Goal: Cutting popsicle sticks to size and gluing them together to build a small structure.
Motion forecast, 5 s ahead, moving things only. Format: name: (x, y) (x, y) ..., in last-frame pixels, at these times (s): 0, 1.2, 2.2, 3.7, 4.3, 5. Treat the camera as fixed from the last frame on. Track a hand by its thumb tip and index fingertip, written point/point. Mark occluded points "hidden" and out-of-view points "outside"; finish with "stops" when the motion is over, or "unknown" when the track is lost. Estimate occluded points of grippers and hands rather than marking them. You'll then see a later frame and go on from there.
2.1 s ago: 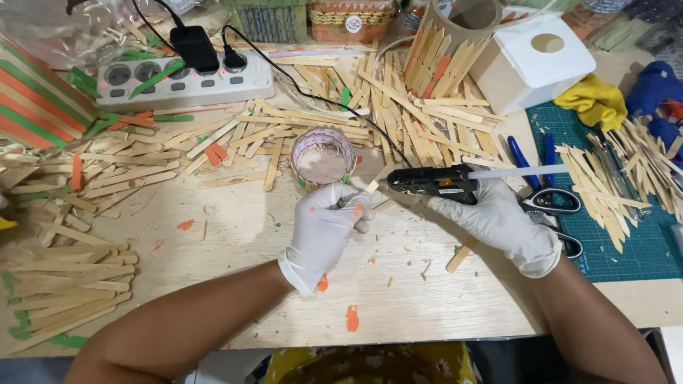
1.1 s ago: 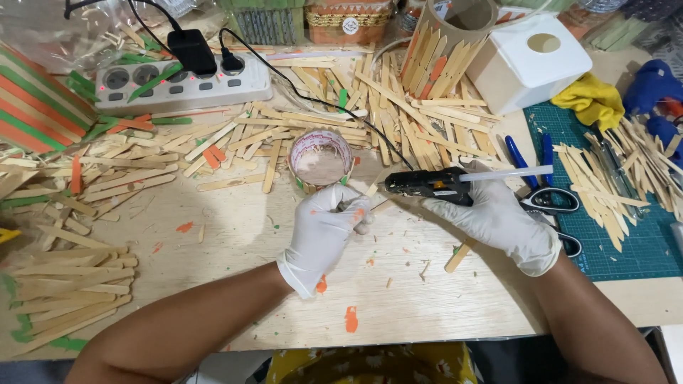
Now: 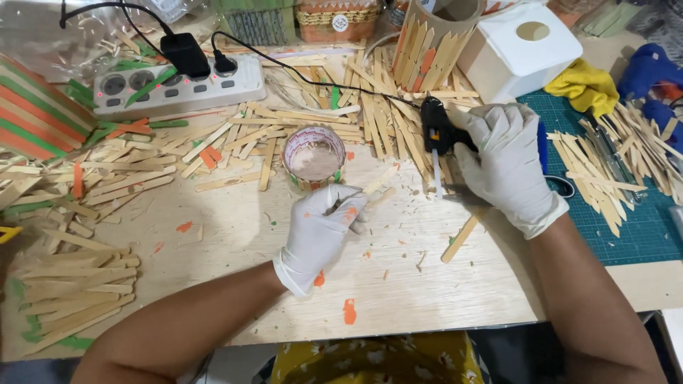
tape roll ring covered with colored sticks: (314, 157) (314, 157) (347, 157) (362, 166) stops
short plain popsicle stick: (379, 180) (404, 211) hidden (362, 178) stops
left hand: (365, 199)/(366, 200) (377, 229)/(382, 223) (360, 190)/(345, 172) (363, 206)/(352, 177) (376, 187)/(362, 175) (377, 187)/(364, 176)
right hand: (457, 151)/(458, 118) (393, 229)/(391, 216) (408, 194)/(418, 178) (380, 188)/(378, 176) (380, 188)/(369, 175) (379, 185)/(373, 182)

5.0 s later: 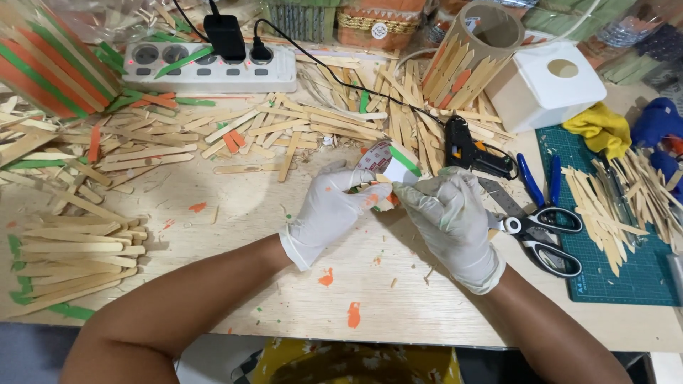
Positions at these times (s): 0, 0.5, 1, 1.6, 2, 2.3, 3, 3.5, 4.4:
black hot glue gun: (467, 149) (467, 149) (462, 150) (460, 149) (460, 146) (505, 128) (535, 143) (485, 165) (486, 168)
tape roll ring covered with colored sticks: (387, 173) (397, 169) (374, 174) (421, 197) stops
short plain popsicle stick: hidden hidden (397, 209) (397, 209) (397, 209) (407, 192) (437, 142) (429, 132) (433, 140)
left hand: (401, 194)/(387, 182) (391, 183)/(377, 166) (358, 192)/(353, 187) (386, 223)/(384, 215) (383, 223)/(373, 225) (380, 217)/(378, 215) (419, 159)/(410, 157) (417, 154)/(416, 147) (421, 165)/(418, 152)
right hand: (404, 193)/(400, 190) (435, 193)/(428, 180) (465, 174)/(488, 137) (482, 166)/(493, 151) (474, 175)/(481, 133) (494, 160)/(503, 123) (506, 162)/(521, 144) (470, 180)/(473, 163) (472, 186)/(476, 168)

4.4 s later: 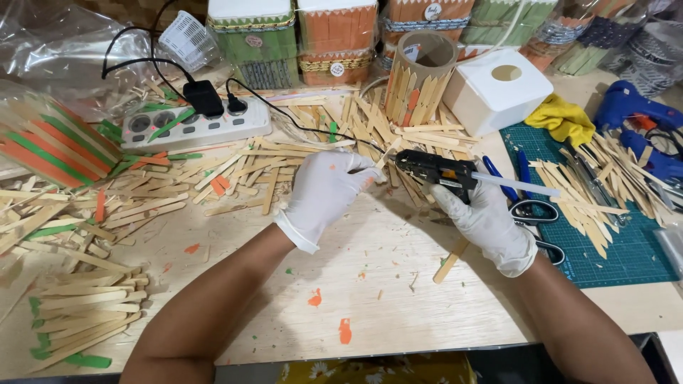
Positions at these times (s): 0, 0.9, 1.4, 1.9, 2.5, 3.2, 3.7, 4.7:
black hot glue gun: (438, 171) (435, 174) (425, 179) (423, 166) (463, 184) stops
tape roll ring covered with colored sticks: (326, 199) (326, 199) (326, 199) (326, 199) (326, 199) (335, 198) (408, 184) (435, 185)
short plain popsicle stick: (387, 154) (387, 155) (380, 159) (377, 160) (391, 207) (423, 167) (423, 175) (413, 193)
left hand: (380, 177)/(376, 166) (375, 177)/(374, 165) (368, 179)/(363, 189) (352, 172)/(358, 170) (358, 189)/(356, 199) (319, 218)/(325, 196) (394, 209)/(394, 191) (424, 224)/(418, 200)
right hand: (430, 189)/(432, 173) (430, 185)/(431, 169) (419, 192)/(429, 177) (454, 193)/(445, 154) (396, 212)/(396, 205) (430, 184)/(430, 176) (433, 198)/(443, 185) (437, 218)/(430, 205)

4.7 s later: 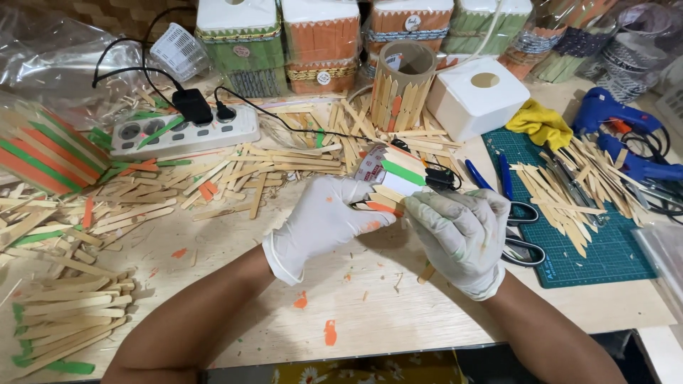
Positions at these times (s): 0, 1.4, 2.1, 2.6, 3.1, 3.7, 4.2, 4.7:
short plain popsicle stick: (390, 194) (387, 191) (384, 188) (383, 190) (382, 192) (378, 188) stops
left hand: (401, 224)/(396, 201) (395, 221)/(394, 194) (396, 209)/(389, 192) (395, 214)/(389, 200) (394, 215)/(383, 197) (392, 201)/(385, 204) (385, 205)/(377, 205) (386, 200)/(372, 209)
right hand: (412, 218)/(405, 205) (404, 209)/(405, 202) (407, 197)/(403, 195) (400, 199)/(403, 202) (399, 202)/(399, 198) (405, 209)/(406, 194) stops

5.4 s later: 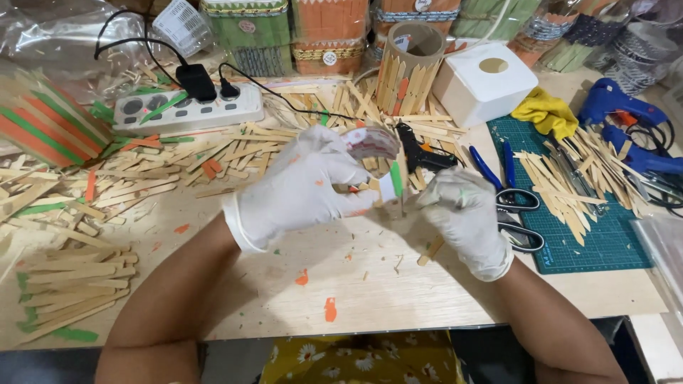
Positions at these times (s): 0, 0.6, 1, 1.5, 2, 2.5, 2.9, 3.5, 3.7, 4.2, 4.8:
tape roll ring covered with colored sticks: (370, 165) (343, 176) stops
bunch of short orange and green stick pieces: (211, 167) (211, 167) (211, 167) (211, 167) (211, 168) (212, 169) (226, 148) (230, 135) (233, 129) (329, 188) (348, 204)
left hand: (373, 196)/(356, 194) (337, 196)/(346, 155) (316, 196)/(335, 145) (327, 188)/(331, 141) (213, 105)/(206, 83) (187, 161)/(221, 163) (222, 147)/(222, 146) (221, 132)/(227, 127) (223, 126)/(231, 119) (322, 192)/(325, 167) (345, 204)/(346, 191)
right hand: (410, 212)/(415, 207) (402, 176)/(414, 178) (376, 189)/(363, 158) (360, 185)/(356, 167) (398, 162)/(390, 142) (405, 166)/(393, 154) (403, 166)/(392, 154) (401, 169)/(388, 158) (402, 169)/(388, 159) (384, 193)/(378, 186) (367, 208)/(374, 210)

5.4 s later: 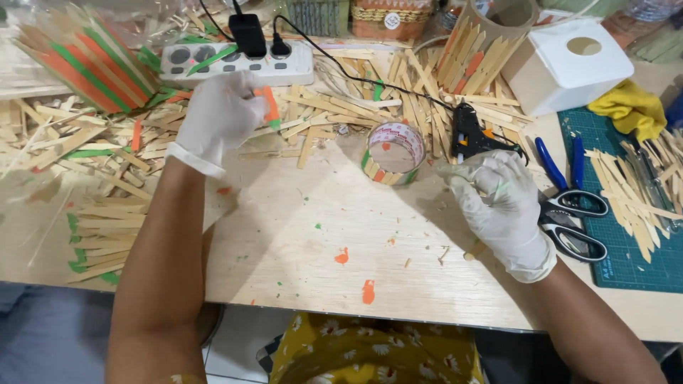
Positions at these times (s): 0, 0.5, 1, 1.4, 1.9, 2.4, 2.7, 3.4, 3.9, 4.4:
bunch of short orange and green stick pieces: (268, 107) (254, 143) stops
left hand: (252, 102)/(264, 107) (203, 77)/(212, 77) (200, 60)/(205, 59) (182, 57)/(198, 56) (146, 56)/(157, 52) (211, 93)/(219, 94) (214, 88)/(219, 92) (125, 131)/(131, 132) (88, 142)/(100, 133) (92, 147)/(92, 135)
right hand: (452, 180)/(460, 186) (454, 173)/(475, 195) (449, 175)/(461, 185) (446, 175)/(456, 182) (454, 171)/(470, 182) (456, 172)/(477, 181) (458, 175)/(483, 190) unknown

